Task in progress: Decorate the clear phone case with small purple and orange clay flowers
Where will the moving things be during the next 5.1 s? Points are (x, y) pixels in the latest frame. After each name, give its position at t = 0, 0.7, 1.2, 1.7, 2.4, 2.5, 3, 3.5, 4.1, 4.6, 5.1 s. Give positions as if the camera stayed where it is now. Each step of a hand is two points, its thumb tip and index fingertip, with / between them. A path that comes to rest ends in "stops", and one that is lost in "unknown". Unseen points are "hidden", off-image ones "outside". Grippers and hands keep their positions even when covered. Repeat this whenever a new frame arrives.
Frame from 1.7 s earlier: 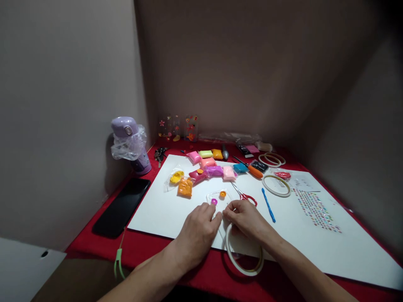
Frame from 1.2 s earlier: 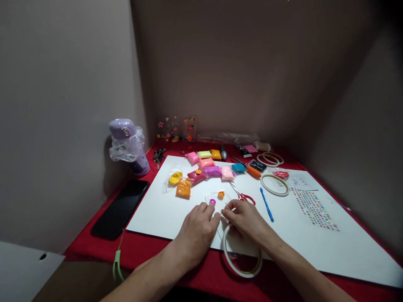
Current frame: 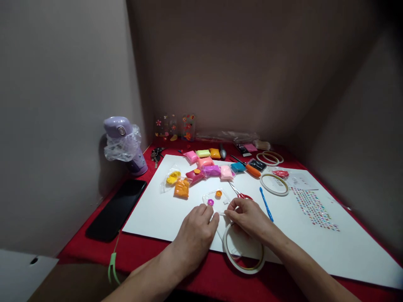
white double-sided tape roll: (244, 247) (243, 247) (243, 247) (243, 247) (243, 248) (244, 247) (267, 237) (258, 255) (257, 259) (263, 270) (267, 269)
left hand: (214, 220)/(219, 217) (216, 221)/(221, 215) (215, 222)/(220, 217) (216, 222)/(222, 215) (215, 222)/(221, 216) (216, 222)/(221, 216) (214, 221)/(221, 214) (209, 218)/(219, 215) (240, 225)/(231, 230) (234, 232)/(227, 232) (231, 233)/(226, 235)
right hand: (228, 211)/(229, 216) (229, 211)/(229, 214) (229, 210)/(229, 214) (229, 210)/(229, 214) (228, 210)/(230, 216) (228, 211)/(229, 216) (243, 195)/(251, 206) (235, 211)/(240, 222) (240, 212)/(237, 228) (242, 212)/(231, 227) (242, 220)/(242, 248)

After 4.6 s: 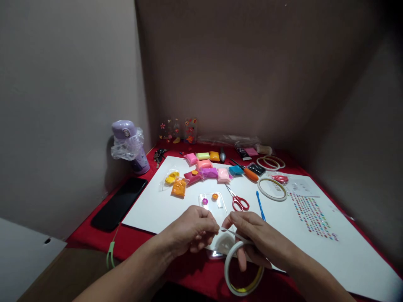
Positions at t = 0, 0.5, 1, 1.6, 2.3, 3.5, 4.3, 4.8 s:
white double-sided tape roll: (244, 268) (247, 266) (244, 263) (243, 245) stops
left hand: (219, 229)/(213, 229) (217, 230)/(212, 232) (217, 230)/(213, 232) (208, 210)/(214, 212) (208, 207)/(213, 208) (217, 218)/(217, 222) (206, 208)/(214, 205) (209, 212)/(217, 211)
right hand: (229, 212)/(220, 226) (228, 219)/(228, 245) (224, 228)/(231, 238) (228, 211)/(234, 220) (229, 211)/(235, 220) stops

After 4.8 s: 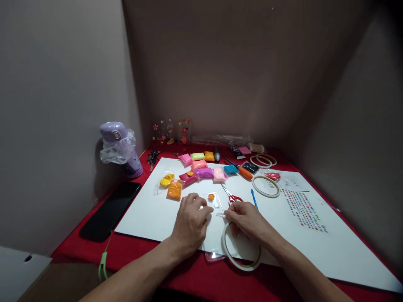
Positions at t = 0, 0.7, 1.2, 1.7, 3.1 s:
left hand: (206, 213)/(214, 212) (214, 219)/(217, 218) (207, 212)/(212, 215) (209, 216)/(218, 215) (220, 227)/(216, 219)

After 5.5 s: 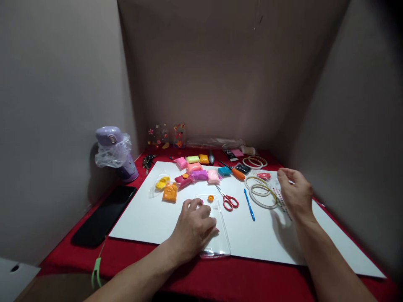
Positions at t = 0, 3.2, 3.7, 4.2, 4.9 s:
left hand: (217, 227)/(213, 227) (206, 196)/(207, 196) (206, 197)/(207, 197) (204, 202)/(207, 204) (205, 198)/(206, 203)

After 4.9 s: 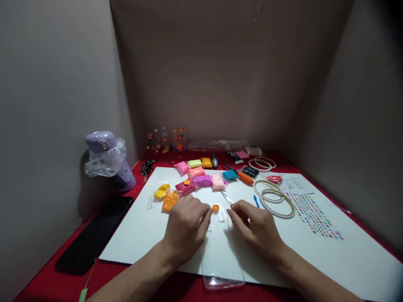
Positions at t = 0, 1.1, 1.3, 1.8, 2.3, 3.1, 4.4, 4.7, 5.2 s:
left hand: (210, 211)/(211, 217) (228, 242)/(221, 238) (228, 247)/(223, 237) (204, 211)/(209, 209) (224, 240)/(223, 236) (228, 247)/(225, 237) (226, 249)/(223, 236) (228, 244)/(223, 236) (228, 249)/(224, 237)
right hand: (231, 211)/(234, 219) (233, 215)/(225, 218) (233, 228)/(227, 227) (240, 232)/(229, 227) (239, 231)/(229, 229) (229, 245)/(227, 231) (227, 242)/(232, 233) (226, 242)/(231, 237) (228, 245)/(224, 235)

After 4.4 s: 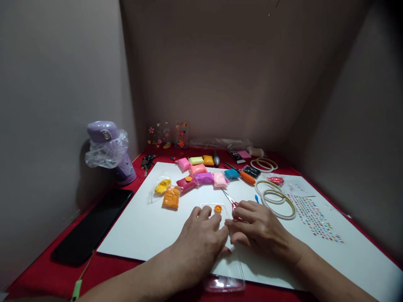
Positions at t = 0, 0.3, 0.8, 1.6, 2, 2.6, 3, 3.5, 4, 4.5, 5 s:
right hand: (230, 239)/(234, 231) (228, 239)/(233, 235) (232, 242)/(226, 233) (230, 241)/(227, 235) (233, 238)/(238, 236) (231, 239)/(232, 233) (230, 240)/(233, 234) (231, 236)/(234, 236) (231, 235)/(235, 237) stops

